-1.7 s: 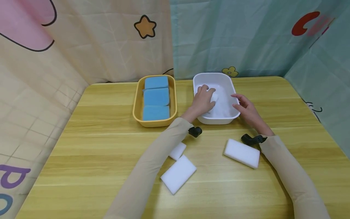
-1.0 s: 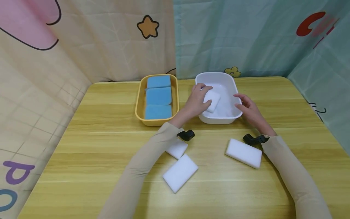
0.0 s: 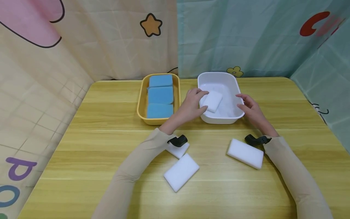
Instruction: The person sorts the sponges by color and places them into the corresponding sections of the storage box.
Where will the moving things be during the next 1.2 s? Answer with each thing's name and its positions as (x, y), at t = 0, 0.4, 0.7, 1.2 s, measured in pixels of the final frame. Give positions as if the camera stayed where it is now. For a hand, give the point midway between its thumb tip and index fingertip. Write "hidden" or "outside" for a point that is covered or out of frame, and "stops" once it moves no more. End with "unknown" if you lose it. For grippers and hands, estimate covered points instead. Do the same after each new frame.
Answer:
left hand: (207, 99) (201, 103) (195, 106) (190, 109)

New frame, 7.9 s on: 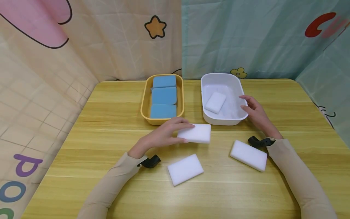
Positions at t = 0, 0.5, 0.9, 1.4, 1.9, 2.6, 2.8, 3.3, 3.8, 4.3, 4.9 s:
white sponge: (195, 133) (196, 131) (198, 129) (200, 127) (202, 127) (203, 126) (203, 126) (206, 125) (207, 121) (209, 117) (211, 112)
left hand: (190, 136) (192, 133) (194, 131) (195, 130) (197, 129) (198, 128) (199, 128) (201, 127) (202, 123) (205, 119) (207, 114)

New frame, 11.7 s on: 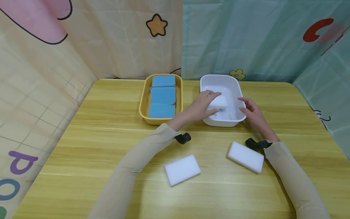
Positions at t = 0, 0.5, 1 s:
left hand: (220, 102) (217, 109) (214, 116)

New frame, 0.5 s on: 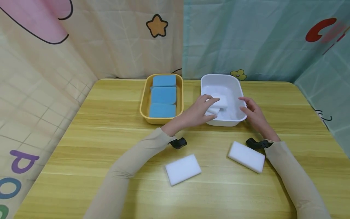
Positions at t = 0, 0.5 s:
left hand: (217, 108) (215, 116)

